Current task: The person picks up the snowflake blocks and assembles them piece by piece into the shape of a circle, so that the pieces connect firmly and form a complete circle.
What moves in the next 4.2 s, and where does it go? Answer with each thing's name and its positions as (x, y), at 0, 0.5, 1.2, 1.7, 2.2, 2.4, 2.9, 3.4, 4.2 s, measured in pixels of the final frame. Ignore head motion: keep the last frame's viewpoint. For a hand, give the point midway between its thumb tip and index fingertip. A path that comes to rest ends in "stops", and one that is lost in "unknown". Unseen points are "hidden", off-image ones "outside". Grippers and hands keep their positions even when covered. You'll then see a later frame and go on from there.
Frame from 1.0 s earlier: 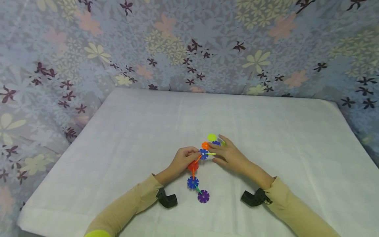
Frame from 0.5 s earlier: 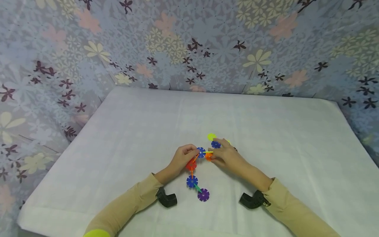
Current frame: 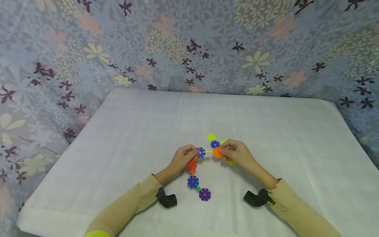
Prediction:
orange snowflake block: (217, 153) (216, 153) (215, 155) (215, 153) (212, 153) (211, 153) (211, 148) (207, 143) (206, 144)
lime snowflake block: (232, 163) (232, 163) (232, 163) (232, 163) (232, 163) (232, 163) (232, 163) (231, 161) (216, 144)
left hand: (203, 153) (205, 154) (204, 155) (204, 152) (207, 154) (209, 152) (210, 147) (207, 144) (208, 145)
right hand: (223, 151) (223, 151) (221, 152) (221, 150) (218, 150) (219, 151) (220, 147) (234, 161) (222, 147)

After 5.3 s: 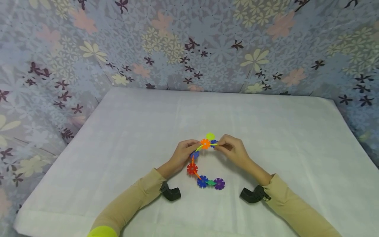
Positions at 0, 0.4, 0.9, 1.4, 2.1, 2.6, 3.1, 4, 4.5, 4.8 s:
multicolored snowflake block chain: (192, 169) (192, 170) (193, 170) (196, 170) (195, 171) (195, 171) (196, 172) (197, 173) (203, 182) (201, 181)
orange snowflake block: (205, 144) (205, 144) (205, 144) (203, 141) (202, 143) (202, 144) (202, 144) (203, 145) (199, 154) (197, 153)
lime snowflake block: (214, 145) (214, 146) (213, 144) (211, 140) (210, 142) (210, 142) (210, 144) (211, 145) (204, 150) (202, 148)
right hand: (220, 148) (220, 149) (221, 143) (224, 144) (220, 151) (225, 141) (224, 143) (223, 144) (219, 145) (222, 142)

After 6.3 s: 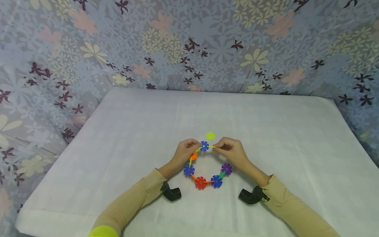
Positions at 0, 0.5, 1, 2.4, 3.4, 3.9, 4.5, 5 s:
multicolored snowflake block chain: (201, 183) (201, 183) (206, 183) (207, 183) stops

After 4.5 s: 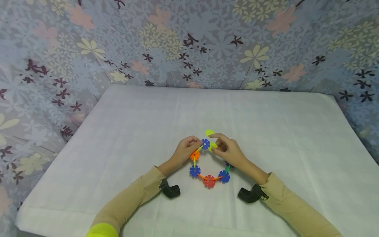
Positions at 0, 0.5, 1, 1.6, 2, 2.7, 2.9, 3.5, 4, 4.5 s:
right hand: (215, 143) (213, 146) (219, 143) (218, 148) (217, 150) (217, 150) (216, 149) (217, 150) (215, 146) (230, 148)

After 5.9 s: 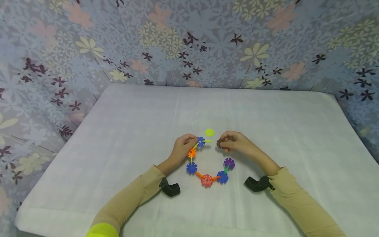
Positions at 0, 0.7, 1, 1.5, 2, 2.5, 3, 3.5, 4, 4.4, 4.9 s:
multicolored snowflake block chain: (207, 180) (208, 181) (208, 182) (208, 182) (208, 181) (209, 181) (209, 182) (209, 182) (210, 182) (210, 182) (218, 184)
orange snowflake block: (192, 153) (193, 154) (193, 154) (193, 155) (194, 154) (194, 154) (195, 155) (194, 155) (194, 156) (194, 156) (195, 161)
brown snowflake block: (220, 143) (220, 143) (219, 143) (217, 141) (217, 141) (217, 138) (216, 139) (215, 140) (215, 141) (214, 140) (211, 140)
right hand: (224, 143) (224, 143) (224, 144) (224, 143) (223, 143) (222, 139) (221, 139) (221, 141) (221, 142) (220, 141) (217, 138)

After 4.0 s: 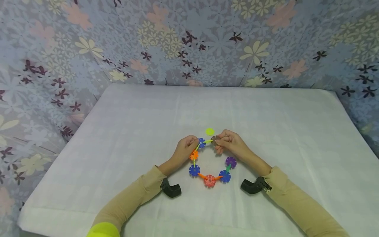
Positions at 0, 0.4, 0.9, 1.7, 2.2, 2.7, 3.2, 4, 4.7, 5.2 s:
multicolored snowflake block chain: (210, 181) (210, 181) (218, 184) (222, 186) (222, 185) (221, 185) (222, 185) (223, 183) (223, 180) (225, 175)
orange snowflake block: (194, 155) (194, 155) (195, 160) (194, 168) (194, 167) (194, 167) (193, 169) (195, 167) stops
blue snowflake block: (201, 143) (202, 143) (201, 147) (196, 154) stops
lime snowflake block: (197, 148) (197, 148) (198, 153) (195, 160) stops
lime snowflake block: (208, 142) (208, 142) (206, 143) (200, 148) stops
brown snowflake block: (215, 140) (214, 140) (211, 139) (205, 142) (205, 142) (205, 142) (205, 143) (204, 140) (205, 141) (207, 142)
lime snowflake block: (210, 132) (210, 132) (210, 132) (215, 137) (214, 140) (213, 142) (212, 144) (211, 140) (213, 141) (215, 142)
right hand: (221, 141) (220, 140) (217, 137) (220, 142) (220, 142) (219, 145) (217, 146) (236, 154) (231, 149) (228, 143)

